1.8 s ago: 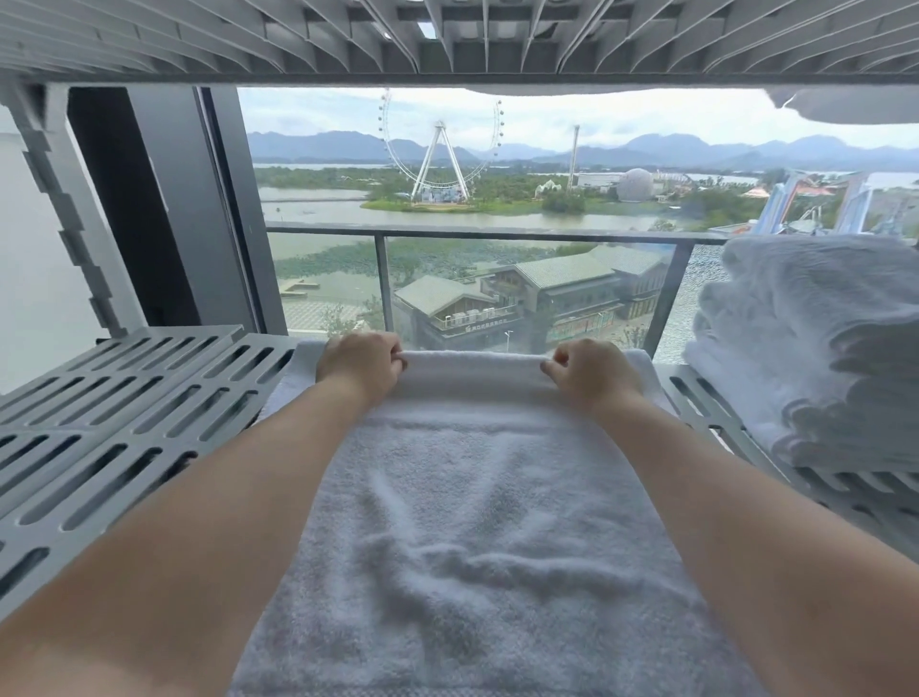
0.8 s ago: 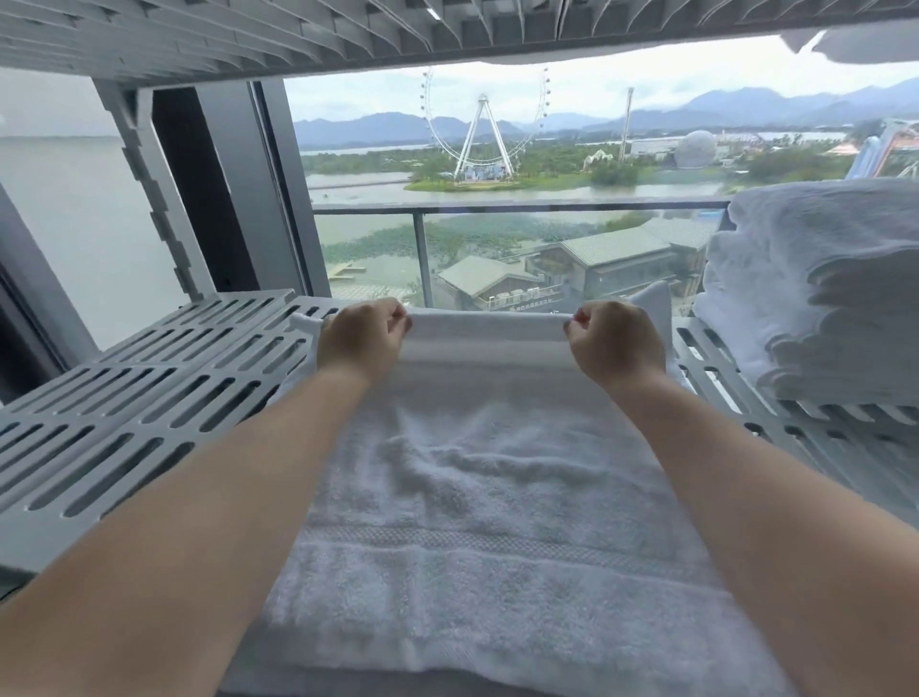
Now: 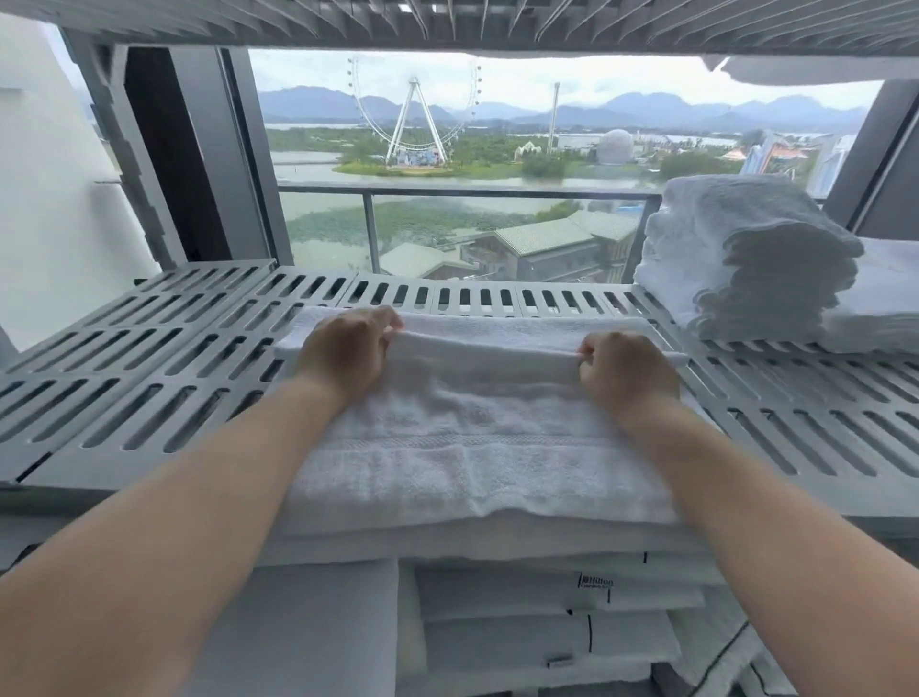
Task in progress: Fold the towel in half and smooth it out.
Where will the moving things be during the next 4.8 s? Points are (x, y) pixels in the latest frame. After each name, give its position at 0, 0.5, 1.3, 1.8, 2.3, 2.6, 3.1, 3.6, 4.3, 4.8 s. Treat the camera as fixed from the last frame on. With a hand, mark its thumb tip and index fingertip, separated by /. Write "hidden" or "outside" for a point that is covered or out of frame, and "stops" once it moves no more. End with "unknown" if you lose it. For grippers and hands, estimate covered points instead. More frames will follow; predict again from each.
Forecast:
white hand towel: (485, 424) (486, 430) (489, 432) (475, 424) (475, 424) (475, 424) (475, 424) (475, 424) (494, 438) (503, 447)
left hand: (383, 331)/(393, 327) (383, 345)/(400, 346) (395, 354)/(402, 368) (450, 320)/(441, 314) (448, 348)/(426, 324) (443, 347)/(417, 324) (401, 359)/(371, 341) (447, 423)/(444, 392) (475, 456)/(484, 446) (467, 560)/(469, 459)
right hand: (595, 354)/(584, 357) (620, 361)/(603, 370) (614, 359)/(601, 363) (489, 335)/(493, 316) (482, 349)/(497, 325) (529, 350)/(549, 329) (497, 368)/(506, 348) (469, 413)/(478, 380) (538, 487)/(540, 475) (593, 563)/(569, 469)

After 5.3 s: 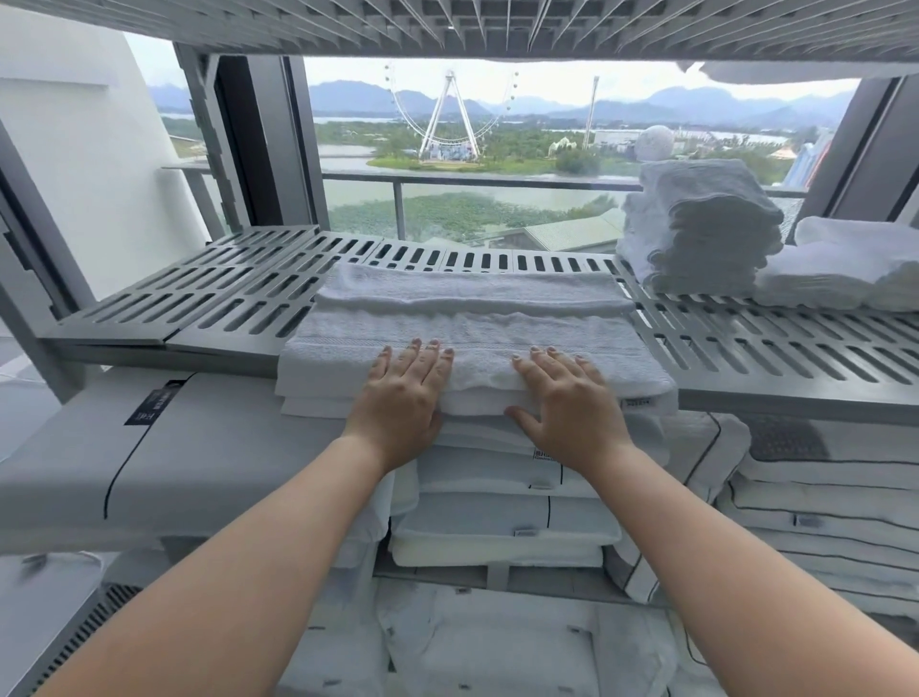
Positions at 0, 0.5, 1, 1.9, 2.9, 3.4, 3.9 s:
white hand towel: (474, 338) (475, 337) (486, 313) (471, 301) stops
left hand: (436, 405)/(445, 348) (425, 381)/(442, 358) (407, 300)/(383, 307) (361, 244)/(372, 264) (387, 265)/(390, 276) (390, 264)/(401, 255) (443, 279)/(427, 267)
right hand: (510, 405)/(520, 356) (533, 411)/(524, 364) (604, 327)/(587, 318) (562, 260)/(556, 264) (516, 263)/(545, 274) (452, 273)/(450, 270) (487, 278)/(491, 273)

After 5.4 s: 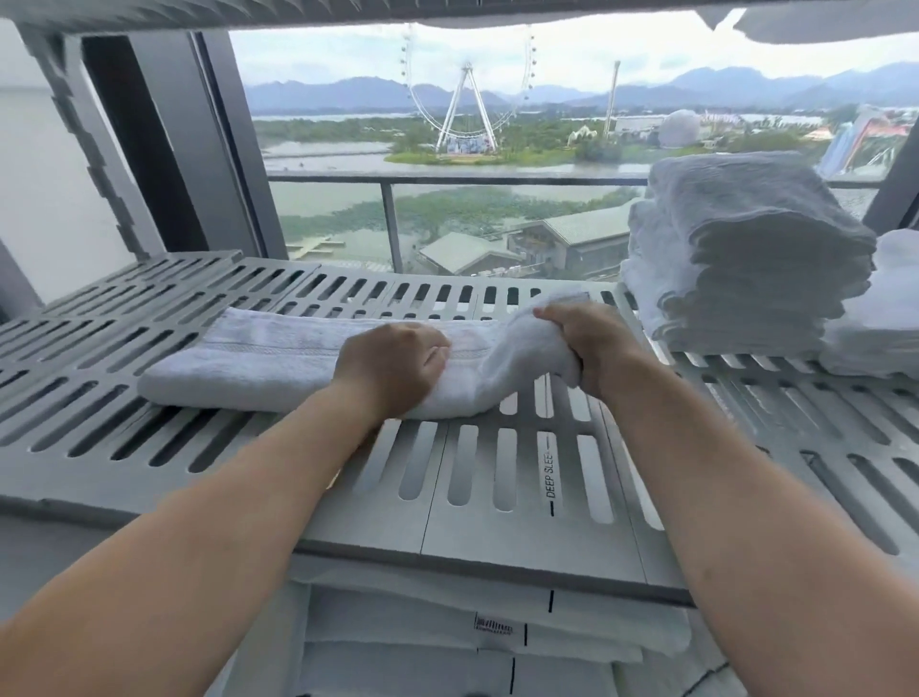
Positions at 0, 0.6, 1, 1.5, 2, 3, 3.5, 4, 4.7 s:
white hand towel: (376, 362) (357, 349) (274, 354) (295, 346) (331, 356) (418, 403) (626, 422) outside outside
left hand: (441, 345)/(447, 343) (273, 318)/(284, 323) (170, 280)/(238, 315) (181, 274)/(216, 290) (273, 305)/(287, 318) (373, 394)/(384, 353) (581, 414)/(589, 351) outside outside
right hand: (536, 313)/(537, 322) (342, 270)/(382, 262) (247, 296)/(279, 282) (211, 335)/(239, 330) (217, 358)/(256, 331) (459, 417)/(501, 355) (715, 462)/(768, 371) outside outside

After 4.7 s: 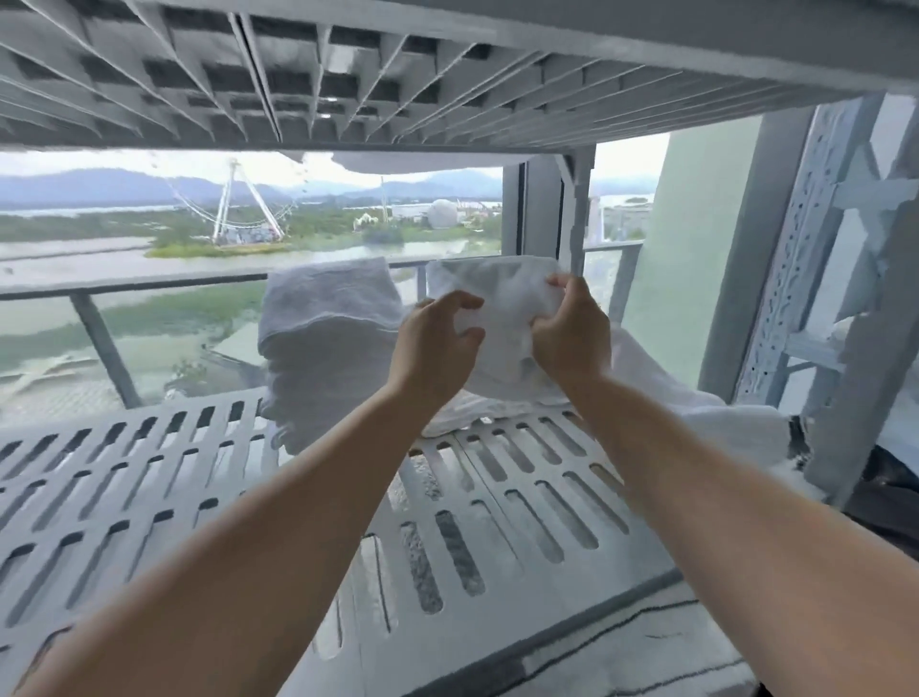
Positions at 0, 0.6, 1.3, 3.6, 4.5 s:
white hand towel: (500, 325) (508, 302) (518, 318) hidden hidden
white hand towel: (711, 420) (711, 420) (711, 420) outside outside
left hand: (477, 327)/(478, 296) (447, 324)/(434, 317) (490, 359)/(474, 359) outside outside
right hand: (549, 318)/(553, 281) (507, 311)/(502, 283) (517, 338)/(516, 326) outside outside

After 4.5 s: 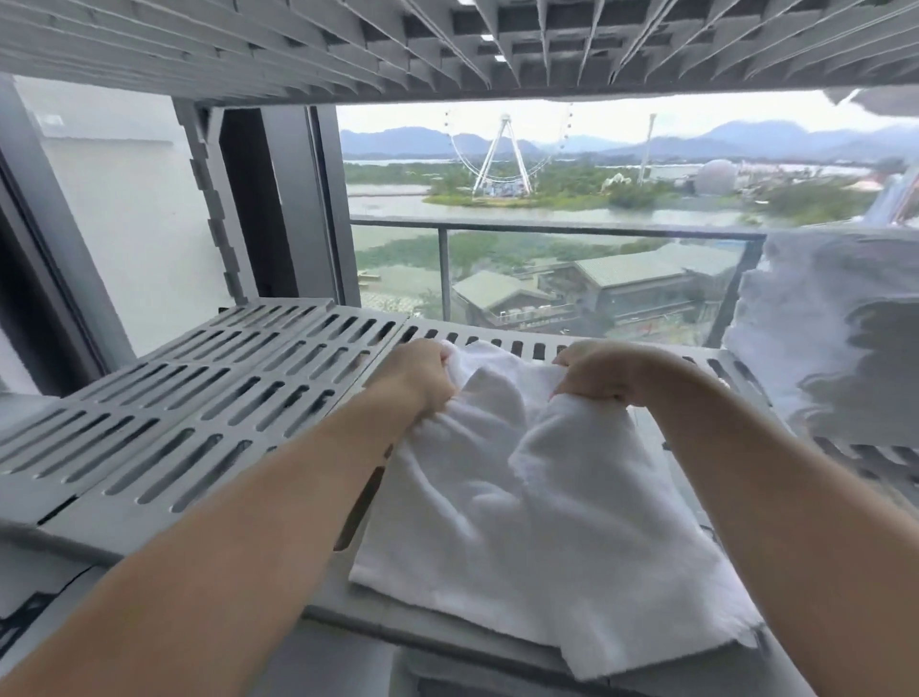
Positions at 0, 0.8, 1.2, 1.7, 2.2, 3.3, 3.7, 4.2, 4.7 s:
white hand towel: (538, 503) (462, 452) (466, 461) (499, 433) (477, 433) (457, 528) (438, 492) (489, 603) (462, 640)
left hand: (442, 380)/(457, 371) (464, 400)/(482, 382) (459, 390)/(448, 370) (473, 296)/(484, 283) (442, 381)/(424, 385) (385, 482)/(386, 478) (369, 450)/(390, 450) (367, 550)/(393, 534) (341, 581)/(364, 557)
right hand: (561, 405)/(561, 404) (544, 393)/(539, 391) (554, 361)/(574, 386) (557, 319)/(545, 306) (528, 379)/(523, 385) (524, 560)/(510, 521) (684, 520)/(642, 501) (759, 613)/(708, 609) (452, 632)/(473, 554)

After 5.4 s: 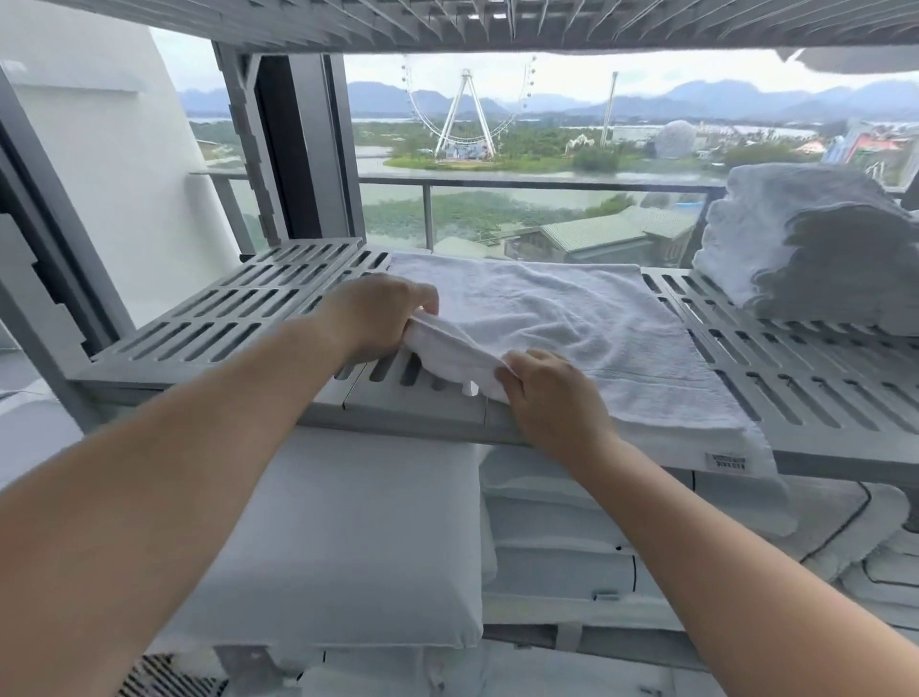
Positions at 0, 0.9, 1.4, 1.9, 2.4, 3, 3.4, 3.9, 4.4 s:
white hand towel: (553, 345) (524, 348) (488, 368) (529, 364) (532, 361) (532, 365) (539, 369) (534, 370) (527, 382)
left hand: (398, 310)/(429, 310) (372, 386)/(351, 361) (333, 417)/(323, 413) (388, 346)/(355, 356) (396, 348)/(369, 348) (307, 336)/(323, 336) (377, 346)/(390, 348) (415, 345)/(444, 358) (523, 343)/(501, 325)
right hand: (503, 367)/(518, 386) (437, 352)/(453, 348) (431, 313)/(433, 337) (492, 323)/(477, 323) (531, 323)/(517, 324) (407, 419)/(392, 378) (462, 392)/(436, 364) (501, 349)/(497, 363) (555, 359)/(561, 366)

